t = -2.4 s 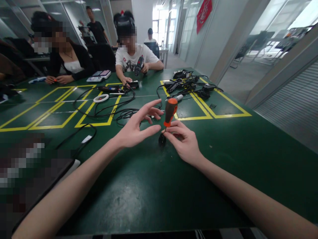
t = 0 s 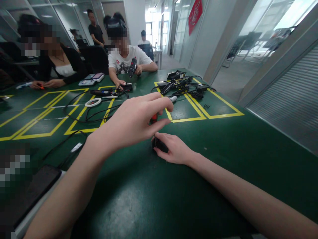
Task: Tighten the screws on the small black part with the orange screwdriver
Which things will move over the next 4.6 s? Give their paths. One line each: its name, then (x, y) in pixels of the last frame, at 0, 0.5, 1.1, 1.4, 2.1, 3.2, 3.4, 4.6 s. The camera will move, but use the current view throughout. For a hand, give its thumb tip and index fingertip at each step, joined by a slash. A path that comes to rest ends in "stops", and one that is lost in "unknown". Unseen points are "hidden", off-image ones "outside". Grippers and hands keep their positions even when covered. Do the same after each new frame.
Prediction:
left hand: (163, 119)/(169, 118) (163, 120)/(174, 116) (161, 118)/(174, 113) (161, 118)/(175, 113) (164, 119)/(176, 112) (165, 117)/(169, 112) (167, 121)/(163, 116) (164, 117)/(169, 114)

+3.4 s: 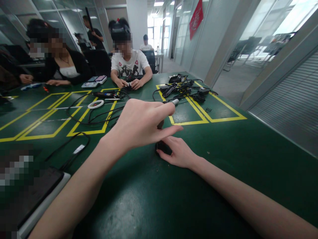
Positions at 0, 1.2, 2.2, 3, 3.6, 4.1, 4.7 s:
left hand: (171, 124)/(167, 119) (168, 120)/(173, 118) (165, 122)/(178, 117) (165, 122)/(176, 118) (164, 122)/(175, 120) (164, 122)/(176, 118) (165, 122)/(179, 118)

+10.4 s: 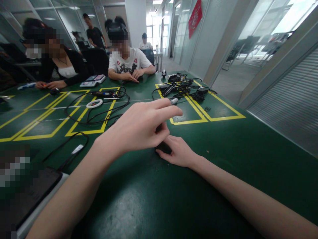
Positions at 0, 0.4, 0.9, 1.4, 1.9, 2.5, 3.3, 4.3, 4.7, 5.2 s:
left hand: (162, 123)/(177, 120) (162, 122)/(177, 119) (163, 123)/(178, 119) (163, 120)/(179, 115) (165, 123)/(178, 117) (165, 121)/(177, 118) (165, 121)/(178, 117) (161, 124)/(178, 118) (160, 125)/(179, 117) (167, 113)/(187, 108)

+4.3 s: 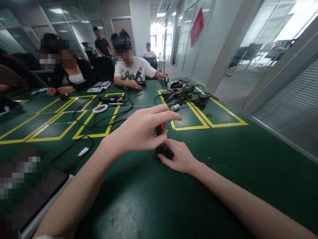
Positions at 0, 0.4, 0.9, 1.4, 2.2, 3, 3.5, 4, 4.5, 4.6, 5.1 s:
orange and black screwdriver: (160, 130) (159, 131) (161, 130) (157, 129) (157, 127) (147, 122) (157, 130) (157, 121) (153, 127) stops
left hand: (163, 129)/(179, 124) (162, 131)/(180, 123) (168, 119)/(186, 115) (170, 117)/(156, 120) (169, 113)/(159, 117) (161, 102)/(146, 127) (169, 128)/(166, 128) (167, 124)/(164, 125) (163, 130)/(166, 123) (167, 129)/(164, 122) (158, 130)/(175, 113)
right hand: (160, 154)/(156, 142) (159, 152)/(155, 140) (157, 154)/(153, 144) (156, 156)/(150, 143) (158, 155)/(153, 149) stops

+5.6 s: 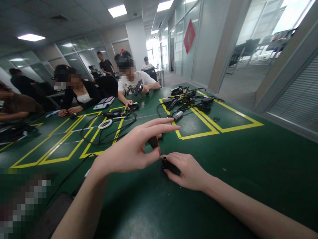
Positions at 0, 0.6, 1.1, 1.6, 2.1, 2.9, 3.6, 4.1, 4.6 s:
left hand: (161, 147)/(183, 130) (166, 134)/(167, 132) (170, 134)/(170, 134) (172, 137)/(172, 135) (176, 140)/(168, 136) (162, 141)/(175, 137) (165, 140)/(176, 137) (164, 141)/(178, 138) (166, 139)/(177, 137)

